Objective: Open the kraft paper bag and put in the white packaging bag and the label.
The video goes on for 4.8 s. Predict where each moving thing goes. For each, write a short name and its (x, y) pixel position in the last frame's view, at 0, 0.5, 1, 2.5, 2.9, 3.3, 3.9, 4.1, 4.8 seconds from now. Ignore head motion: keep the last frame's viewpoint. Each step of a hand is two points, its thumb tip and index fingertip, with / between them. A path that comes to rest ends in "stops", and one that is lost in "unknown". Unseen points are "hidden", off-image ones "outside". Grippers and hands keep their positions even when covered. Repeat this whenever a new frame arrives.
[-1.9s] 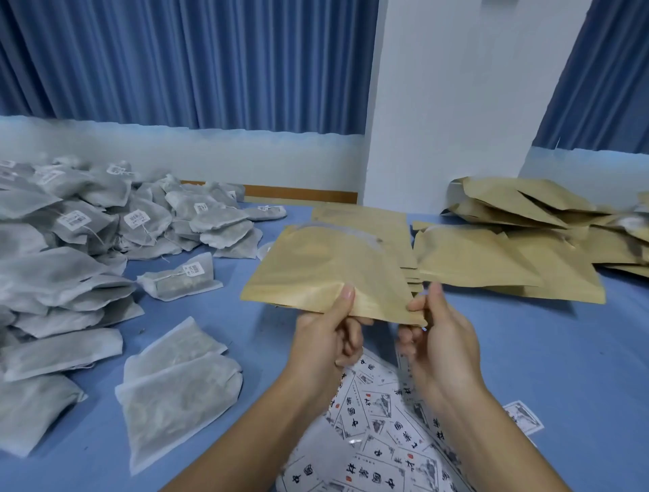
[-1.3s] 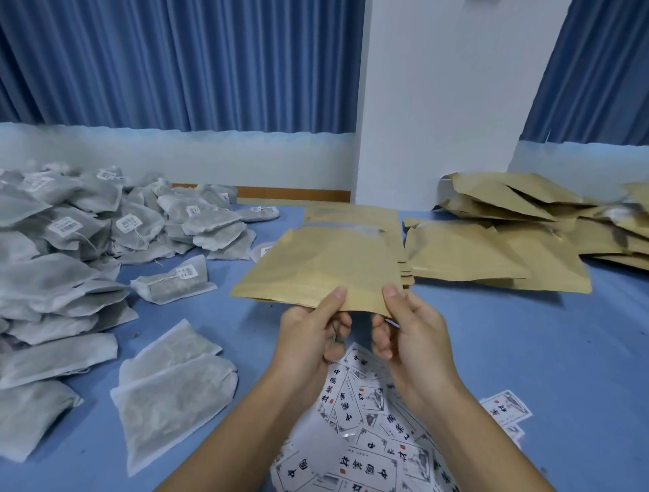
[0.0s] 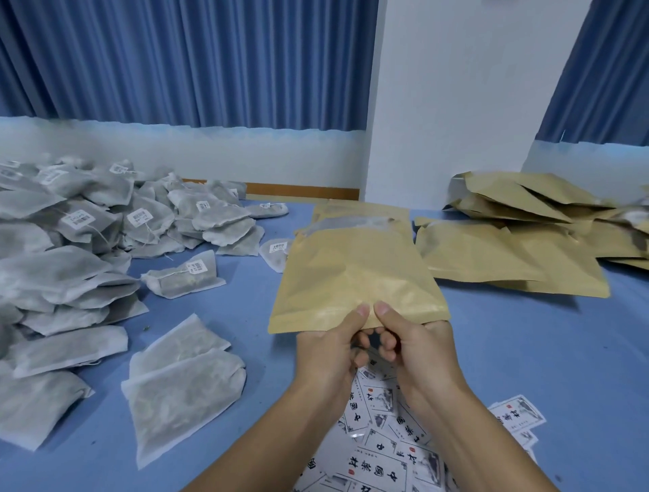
kraft paper bag: (357, 278) (373, 276) (371, 276) (493, 191) stops
kraft paper bag: (363, 210) (363, 210) (363, 210) (363, 236) (334, 242) (323, 247) (328, 246) (322, 245) (305, 220)
left hand: (367, 309)/(367, 320) (319, 292)/(353, 322) (333, 299)/(341, 284) (326, 266)/(334, 268) (338, 258)/(343, 279) (326, 270)/(345, 285) (334, 282)/(341, 298) (333, 281)/(339, 304) (353, 233)/(349, 243)
right hand: (374, 306)/(378, 317) (400, 289)/(385, 303) (413, 303)/(410, 281) (389, 278)/(375, 276) (355, 275)/(341, 275) (336, 298)/(335, 280) (338, 286)/(346, 286) (355, 249)/(359, 252) (367, 262)/(364, 263)

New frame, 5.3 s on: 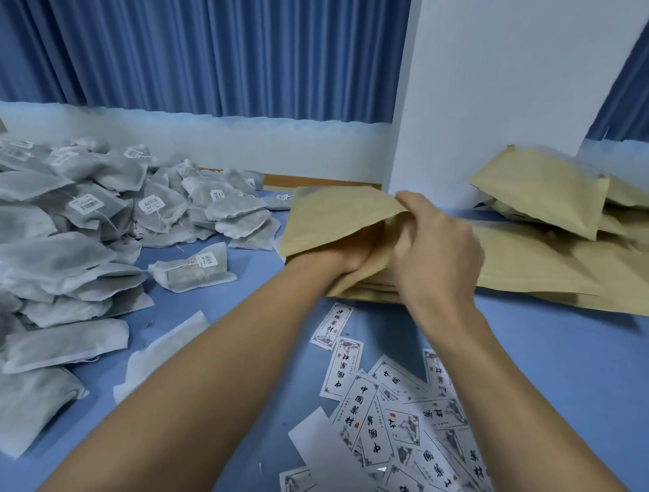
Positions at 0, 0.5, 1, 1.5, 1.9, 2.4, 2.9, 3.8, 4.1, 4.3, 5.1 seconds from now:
kraft paper bag: (340, 223) (361, 242) (358, 246) (354, 248) (354, 246) (355, 246) (354, 238) (354, 247) (358, 253) (355, 239) (351, 238)
printed white label: (332, 326) (332, 326) (332, 326) (353, 328) (355, 335) (369, 355) (383, 289) hidden hidden hidden hidden
left hand: (387, 229)/(398, 226) (384, 321)/(378, 323) (346, 365)/(347, 364) (333, 371)/(351, 364) (379, 360)/(342, 358) (370, 363)/(347, 367) (351, 308)/(360, 303) (397, 294)/(380, 280) (399, 344)/(374, 305) (391, 369)/(400, 367) (248, 254)/(255, 264)
right hand: (415, 223)/(398, 197) (431, 252)/(397, 214) (430, 262)/(396, 236) (423, 258)/(386, 225) (424, 252)/(391, 216) (423, 255)/(389, 220) (420, 257)/(385, 221) (418, 257)/(387, 224) (417, 254)/(388, 223) (418, 256)/(391, 232) (379, 256)/(362, 247)

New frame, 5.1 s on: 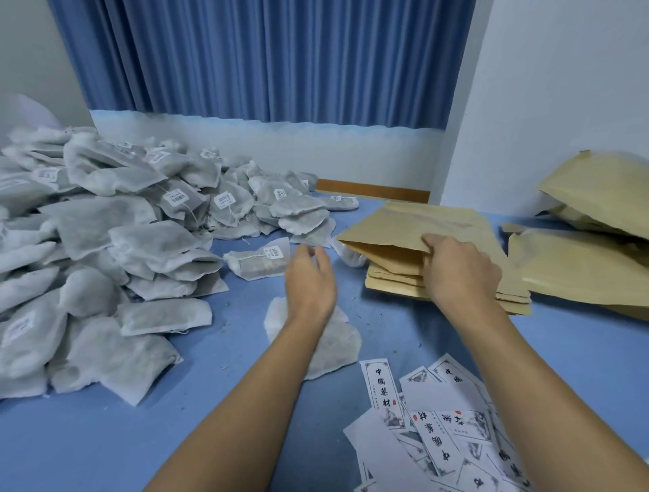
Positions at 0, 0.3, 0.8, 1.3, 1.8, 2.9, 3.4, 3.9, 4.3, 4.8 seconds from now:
kraft paper bag: (416, 238) (409, 238) (407, 239) (408, 239) (400, 234) (413, 230) (411, 221) (413, 227) (416, 239) (408, 238)
white sachet: (154, 243) (154, 243) (201, 236) (283, 296) stops
white sachet: hidden hidden hidden hidden hidden (450, 264) (456, 251) (435, 241) (420, 238) (410, 240)
left hand: (317, 248)/(321, 258) (295, 218)/(296, 217) (239, 248)/(220, 251) (254, 207)/(238, 190) (311, 197)/(288, 182) (423, 275)/(428, 259) (449, 265)/(424, 261) (428, 249)/(438, 245) (379, 289)/(377, 257) (339, 293)/(340, 239)
right hand: (444, 257)/(426, 248) (424, 262)/(405, 246) (416, 262)/(400, 256) (412, 264)/(394, 255) (410, 260)/(398, 257) (450, 256)/(456, 260) (455, 249)/(457, 255) (462, 241)/(446, 242) (469, 243)/(450, 238) (457, 248)/(438, 244)

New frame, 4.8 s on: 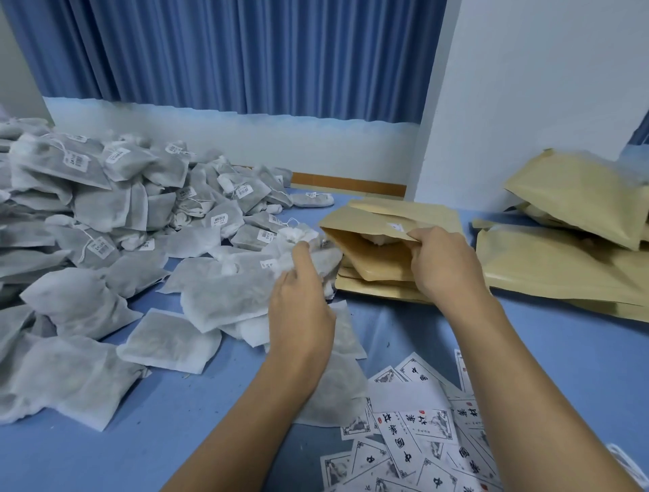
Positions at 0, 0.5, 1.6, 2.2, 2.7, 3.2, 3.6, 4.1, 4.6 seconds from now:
white sachet: (347, 330) (347, 330) (347, 330) (347, 330) (347, 330) (347, 330) (361, 307) (381, 273) hidden
white sachet: (319, 262) (370, 268) hidden hidden hidden hidden hidden hidden hidden
white sachet: hidden (316, 315) (370, 289) (398, 263) (392, 264) hidden hidden hidden hidden
white sachet: hidden hidden (409, 338) (409, 338) (405, 321) hidden hidden hidden hidden
left hand: (306, 295)/(306, 241) (377, 303)/(394, 277) (353, 317)/(364, 287) (406, 293)/(401, 266) (363, 339)/(381, 330) (388, 240)/(386, 225) (375, 301)/(373, 283) (369, 296)/(373, 261) (397, 237)/(389, 229)
right hand: (424, 247)/(407, 243) (427, 251)/(402, 243) (428, 248)/(402, 237) (430, 251)/(407, 250) (438, 259)/(410, 258) (438, 253)/(408, 251) (437, 259)/(403, 246) (437, 258)/(406, 249) (433, 246)/(388, 212)

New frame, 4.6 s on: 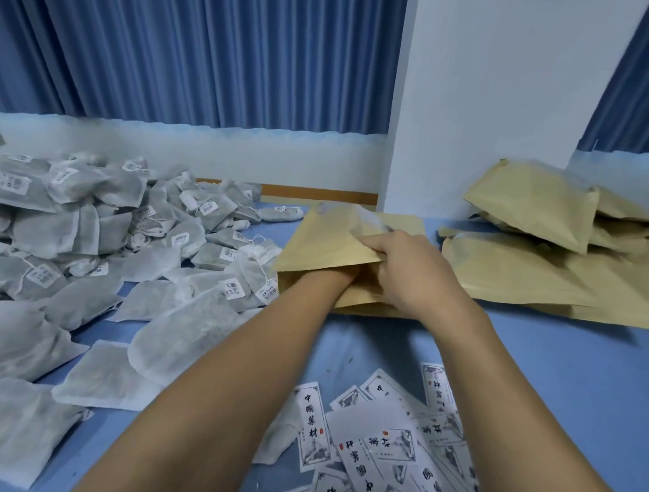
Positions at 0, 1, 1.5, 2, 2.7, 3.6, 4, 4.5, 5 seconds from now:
kraft paper bag: (335, 243) (345, 260) (366, 280) (351, 294) (380, 296) (423, 297) (554, 196) (605, 306) (605, 306)
kraft paper bag with white sticker: hidden (377, 232) (377, 232) (377, 232) (377, 232) (377, 232) (377, 232) (377, 232) (419, 269)
left hand: (361, 250)/(354, 242) (305, 276)/(318, 273) (308, 289)/(320, 287) (389, 326)/(384, 344) (354, 303)/(375, 351) (368, 311)/(366, 290) (472, 217)/(454, 206) (401, 300)/(378, 296) (372, 299)/(353, 297)
right hand: (393, 259)/(348, 226) (400, 287)/(357, 268) (426, 311)/(416, 314) (413, 321)/(405, 327) (405, 325)/(403, 342) (435, 326)/(435, 300) (538, 219)/(548, 205) (465, 268)/(453, 272) (378, 315)/(383, 300)

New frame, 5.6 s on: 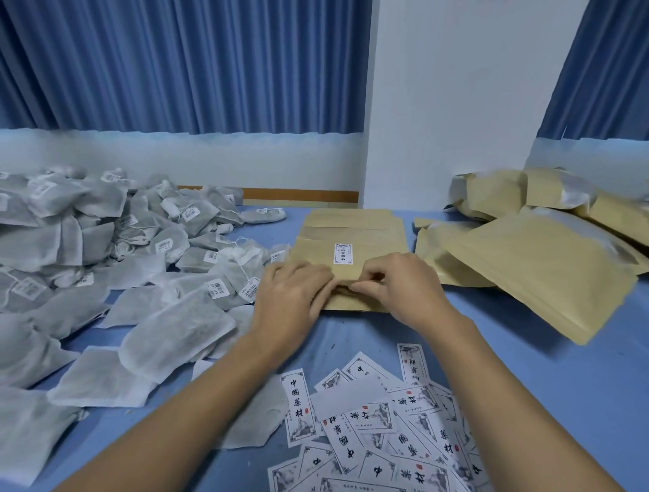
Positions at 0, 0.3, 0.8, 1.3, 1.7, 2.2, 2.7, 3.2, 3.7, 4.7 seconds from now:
kraft paper bag with white sticker: (348, 254) (341, 254) (318, 275) (319, 276) (312, 272) (295, 252) (324, 243) (334, 245) (335, 269) (333, 256)
blank white label: (348, 398) (348, 398) (348, 398) (348, 398) (348, 398) (348, 398) (348, 398) (348, 398) (365, 394) hidden
left hand: (334, 276)/(329, 282) (322, 283)/(320, 311) (330, 291)/(356, 305) (340, 301)/(359, 312) (330, 318)/(333, 330) (345, 282)/(340, 297) (349, 241)/(342, 245) (379, 286)/(374, 291) (365, 411)/(348, 396) (360, 287)/(374, 290)
right hand: (351, 281)/(366, 286) (360, 278)/(357, 283) (338, 321)/(341, 302) (347, 306)/(347, 304) (370, 278)/(369, 286) (381, 283)/(367, 289) (383, 252)/(354, 242) (406, 249)/(379, 234) (406, 284)/(375, 253) (391, 271)/(374, 257)

